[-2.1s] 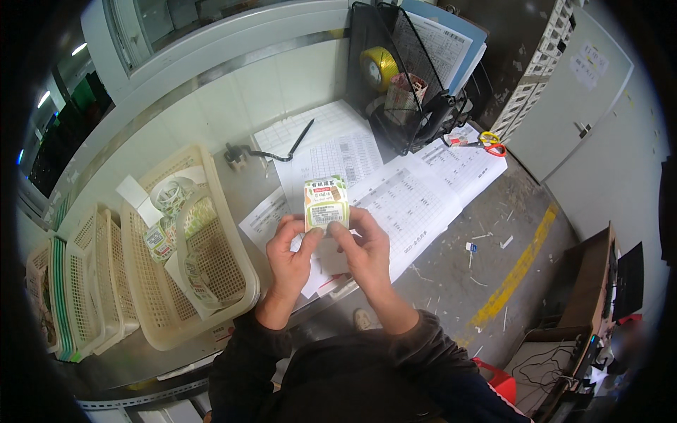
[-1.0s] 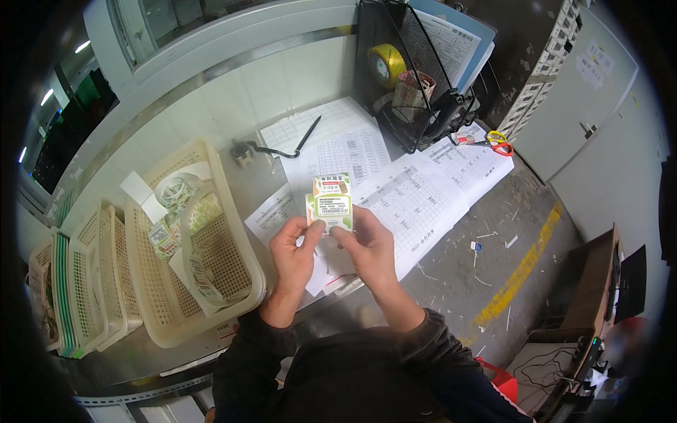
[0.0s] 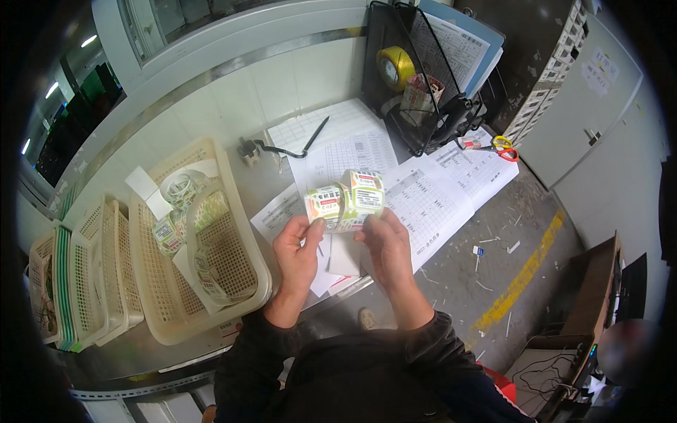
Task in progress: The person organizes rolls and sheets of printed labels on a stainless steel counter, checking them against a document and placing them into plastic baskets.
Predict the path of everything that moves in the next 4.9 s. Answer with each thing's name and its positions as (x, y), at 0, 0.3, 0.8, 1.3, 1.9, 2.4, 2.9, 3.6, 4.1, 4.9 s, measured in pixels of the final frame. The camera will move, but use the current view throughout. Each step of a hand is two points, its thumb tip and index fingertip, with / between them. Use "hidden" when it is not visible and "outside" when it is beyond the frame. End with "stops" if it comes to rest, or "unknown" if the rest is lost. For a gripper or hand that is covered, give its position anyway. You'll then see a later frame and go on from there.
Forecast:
green and white printed label roll: (346, 202) (344, 203) (345, 210) (347, 211) (347, 210) (341, 209) (336, 211) (341, 211) (344, 219) (69, 315)
left hand: (320, 223)/(321, 221) (315, 220)/(321, 222) (314, 229)/(326, 227) (332, 234)/(334, 231) (323, 220)/(330, 226) (313, 218)/(312, 218) (314, 225)/(310, 231) (324, 234)/(319, 236) (355, 249)/(338, 237) (107, 325)/(87, 314)
right hand: (373, 218)/(364, 212) (367, 220)/(360, 216) (353, 222)/(349, 216) (353, 224)/(347, 218) (359, 217)/(351, 213) (361, 214)/(348, 212) (354, 213)/(343, 206) (358, 217)/(345, 214) (366, 227)/(370, 208) (198, 297)/(175, 278)

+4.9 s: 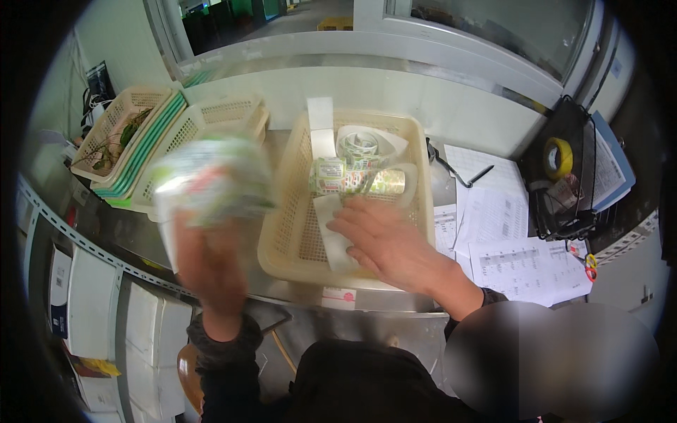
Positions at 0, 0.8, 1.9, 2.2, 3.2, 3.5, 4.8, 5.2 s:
green and white printed label roll: (212, 182) (335, 226) (317, 246) stops
green and white label roll with blank tail: (347, 178) (344, 175) (346, 165) (342, 158) (370, 181) (370, 182) (365, 202) (351, 197)
left hand: (223, 221)/(203, 193) (319, 248)/(304, 237) (341, 151)/(340, 148) (346, 156)/(338, 138) (372, 167)/(372, 154) (373, 166)/(382, 170) (374, 168)/(388, 186) (363, 169)/(390, 170)
right hand: (353, 253)/(339, 223) (382, 184)/(375, 177) (369, 179)/(369, 140) (364, 189)/(366, 135) (390, 192)/(387, 178) (392, 186)/(394, 178) (402, 156)/(398, 169) (392, 165)/(385, 172)

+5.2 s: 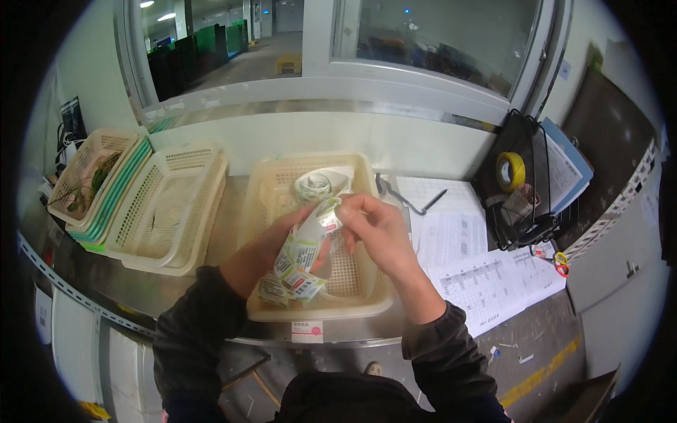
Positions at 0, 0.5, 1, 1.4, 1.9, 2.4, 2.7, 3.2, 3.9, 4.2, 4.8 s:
green and white label roll with blank tail: (309, 238) (303, 237) (318, 226) (313, 216) (311, 215) (305, 215) (307, 219) (303, 216) (276, 185) (290, 219) hidden
left hand: (316, 212)/(342, 211) (311, 198)/(336, 249) (291, 187)/(329, 193) (310, 201)/(328, 201) (309, 200)/(315, 191) (304, 214)/(303, 190) (309, 222)/(306, 196) (299, 215)/(296, 191) (286, 185)/(281, 165) (302, 225)/(301, 208) unknown
right hand: (341, 208)/(336, 214) (332, 208)/(328, 217) (325, 236)/(328, 220) (337, 236)/(334, 225) (327, 250)/(322, 237) (330, 261)/(320, 250) (332, 267)/(322, 255) (333, 271)/(323, 254) (347, 366)/(334, 354) (351, 378)/(340, 366) (406, 391)/(411, 387)

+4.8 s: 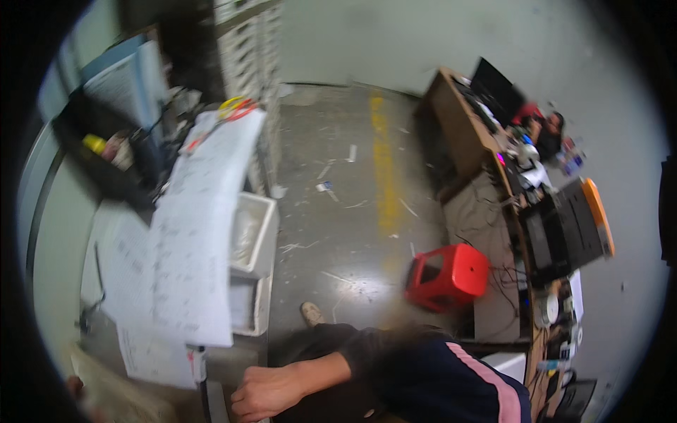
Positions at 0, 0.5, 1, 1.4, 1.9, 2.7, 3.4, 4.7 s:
right hand: (253, 422)/(254, 410) (533, 343)/(536, 347) (563, 398)/(567, 396) (590, 369)/(596, 358) (575, 338)/(575, 323) (530, 308)/(524, 310) (553, 310)/(550, 304) (507, 314)/(501, 308)

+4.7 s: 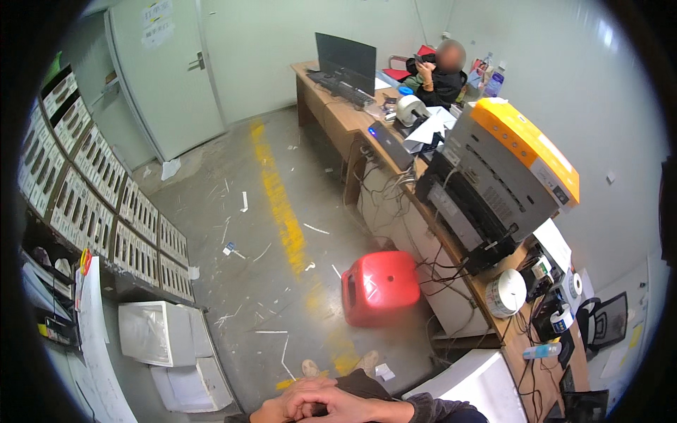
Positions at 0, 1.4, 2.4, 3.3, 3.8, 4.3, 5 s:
left hand: (324, 403)/(329, 385) (224, 390)/(214, 378) outside unknown
right hand: outside/(296, 415) (228, 408)/(226, 403) (157, 413)/(159, 415) unknown

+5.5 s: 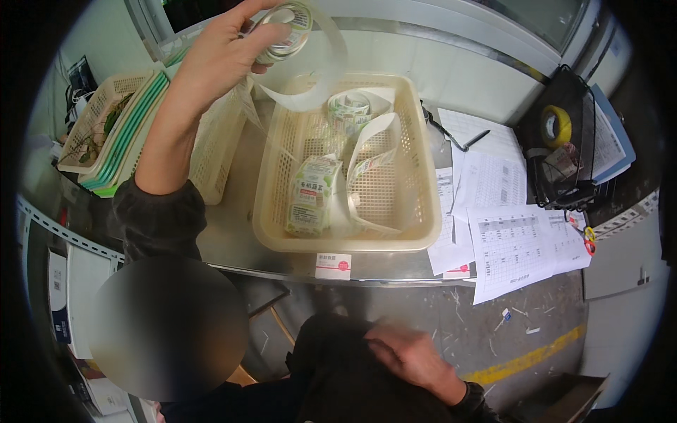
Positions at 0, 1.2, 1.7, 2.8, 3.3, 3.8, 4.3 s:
green and white label roll with blank tail: (286, 34) (116, 114) (76, 155) (79, 284) (87, 274) (88, 273) (85, 268)
cream perforated plastic basket: (347, 165) (358, 135) (391, 79) (165, 119) (153, 116) (131, 117) (266, 138)
left hand: (280, 24)/(289, 4) (90, 109)/(112, 88) (48, 162)/(70, 143) (61, 289)/(62, 261) (67, 275)/(71, 250) (66, 273)/(72, 249) (55, 273)/(63, 232)
right hand: (376, 347)/(375, 333) (434, 182)/(434, 150) (504, 171)/(514, 125) (155, 164)/(152, 161) (143, 133)/(135, 123) (143, 115)/(122, 100) (321, 240)/(305, 223)

